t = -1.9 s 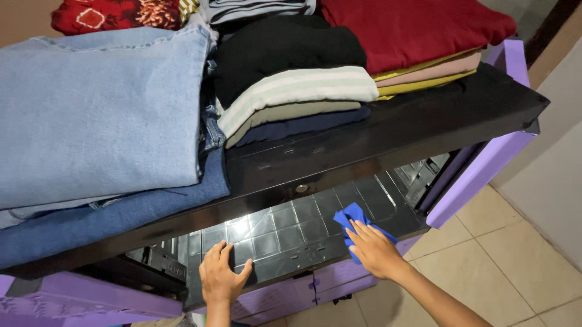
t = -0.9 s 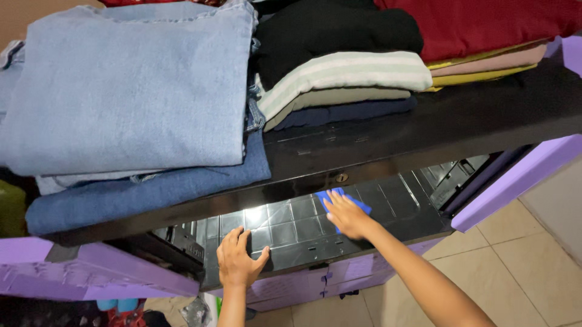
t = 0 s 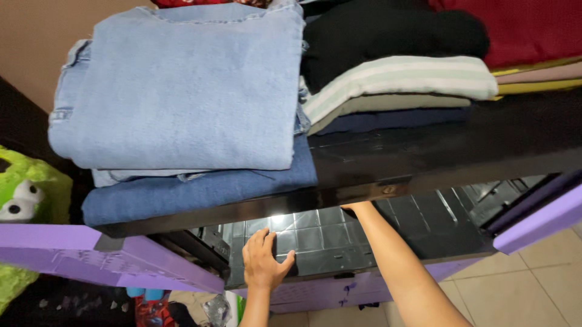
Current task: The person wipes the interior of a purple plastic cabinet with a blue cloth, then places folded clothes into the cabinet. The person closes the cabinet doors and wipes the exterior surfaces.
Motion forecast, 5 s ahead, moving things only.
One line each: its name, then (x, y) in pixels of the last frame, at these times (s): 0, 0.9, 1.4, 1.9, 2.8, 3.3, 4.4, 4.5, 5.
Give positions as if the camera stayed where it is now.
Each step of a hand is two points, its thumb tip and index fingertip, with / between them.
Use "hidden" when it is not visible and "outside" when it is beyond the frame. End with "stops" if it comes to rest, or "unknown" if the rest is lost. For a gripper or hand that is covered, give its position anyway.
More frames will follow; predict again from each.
blue cloth: hidden (355, 247) (319, 212) (328, 229) (371, 206) (395, 214) (327, 231) (356, 227) (389, 213)
right hand: (331, 184)/(333, 177) (346, 268)/(337, 244) (306, 194)/(311, 186) (319, 252)/(313, 228) (337, 205)/(336, 197) (391, 235)/(385, 215) (325, 256)/(316, 235) (352, 254)/(346, 232) (400, 192)/(406, 174)

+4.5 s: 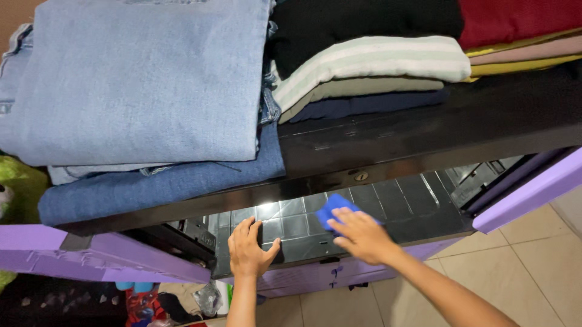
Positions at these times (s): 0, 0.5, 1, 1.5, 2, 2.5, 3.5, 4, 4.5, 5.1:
blue cloth: (342, 213) (374, 200) (403, 187) (413, 206) (330, 233) (427, 220) (428, 203) (428, 196) (368, 233) (433, 225)
left hand: (277, 240)/(259, 221) (276, 241)/(258, 222) (276, 242)/(258, 224) (276, 240)/(259, 223) (273, 237)/(255, 219) (277, 236)/(258, 219) (279, 242)/(262, 224) (278, 240)/(262, 222) (342, 268)/(325, 244) (373, 282)/(357, 253)
right hand: (338, 240)/(332, 219) (386, 178)/(392, 161) (387, 190)/(400, 171) (377, 224)/(406, 202) (307, 264)/(321, 235) (399, 234)/(418, 215) (387, 155)/(405, 141) (413, 217)/(423, 198) (350, 257)/(353, 234) (415, 234)/(428, 213)

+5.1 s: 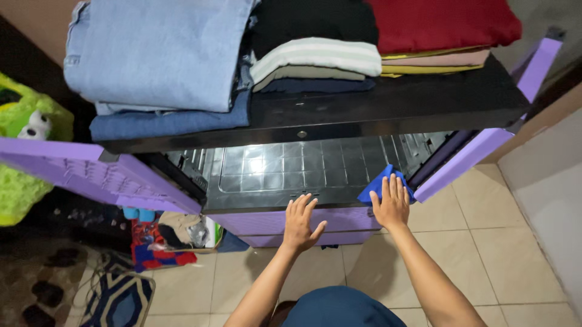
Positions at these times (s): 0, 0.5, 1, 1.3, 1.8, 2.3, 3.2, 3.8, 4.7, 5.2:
blue cloth: (387, 186) (328, 189) (369, 187) (318, 189) (223, 192) (292, 183) (247, 177) (239, 176) (315, 167) (238, 169)
left hand: (324, 223)/(314, 200) (339, 216)/(328, 192) (386, 207)/(387, 183) (334, 206)/(332, 184) (236, 197)/(222, 184) (307, 196)/(304, 177) (266, 181)/(255, 166) (255, 179)/(253, 166) (327, 172)/(329, 161) (255, 153)/(249, 144)
right hand: (370, 193)/(384, 176) (331, 196)/(333, 177) (437, 244)/(422, 241) (433, 282)/(416, 287) (395, 272)/(381, 277) (341, 244)/(348, 236) (332, 201)/(374, 176) (334, 202)/(376, 177) stops

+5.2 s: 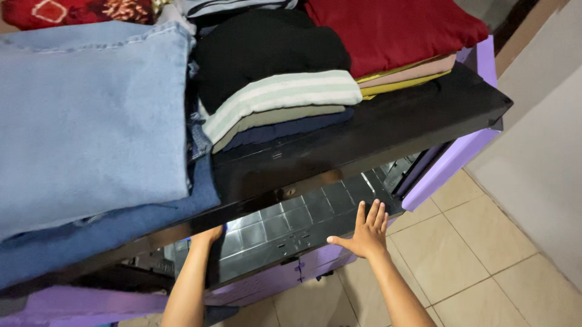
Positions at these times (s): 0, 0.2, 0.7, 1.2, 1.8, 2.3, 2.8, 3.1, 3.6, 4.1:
blue cloth: (207, 233) (228, 228) (283, 215) (292, 212) (302, 210) (302, 209) (303, 209) (303, 209) (325, 196) (346, 185)
left hand: (223, 209)/(213, 200) (252, 186)/(243, 179) (295, 225)/(298, 206) (233, 195)/(226, 187) (317, 221)/(317, 201) (251, 191)/(245, 183) (350, 181)/(347, 171) (317, 218)/(317, 198) (296, 164)/(285, 156) (353, 196)/(354, 179)

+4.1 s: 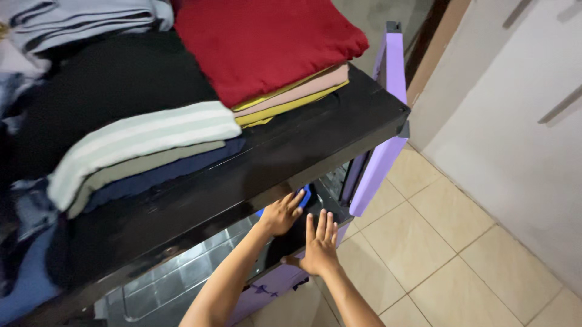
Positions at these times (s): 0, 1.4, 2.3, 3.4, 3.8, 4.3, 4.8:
blue cloth: (291, 200) (229, 241) (235, 240) (201, 261) (132, 293) hidden hidden
left hand: (299, 211)/(299, 193) (246, 252)/(245, 230) (250, 249)/(248, 229) (220, 266)/(215, 246) (159, 279)/(142, 267) (222, 208)/(211, 200) (296, 183)/(285, 176)

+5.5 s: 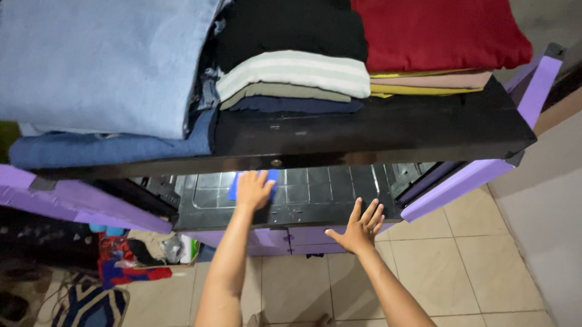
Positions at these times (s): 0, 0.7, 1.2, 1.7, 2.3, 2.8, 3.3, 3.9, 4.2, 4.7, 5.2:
blue cloth: (254, 184) (270, 186) (370, 186) (311, 215) (200, 212) (271, 208) (340, 205) (357, 204) (297, 212) (195, 219) (250, 224)
left hand: (273, 182)/(265, 170) (286, 193)/(275, 178) (388, 204)/(383, 183) (317, 244)/(320, 219) (223, 219)/(202, 206) (285, 232)/(278, 207) (351, 233)/(355, 210) (387, 214)/(357, 200) (318, 201)/(290, 215) (182, 217)/(169, 230) (255, 225)/(253, 229)
right hand: (328, 232)/(363, 198) (336, 244)/(363, 205) (370, 303)/(381, 277) (372, 303)/(378, 289) (333, 296)/(342, 284) (311, 316)/(321, 304) (352, 314)/(358, 300) (397, 248)/(398, 238) (377, 227)/(374, 211) (352, 224)/(352, 194) (354, 221)/(354, 193)

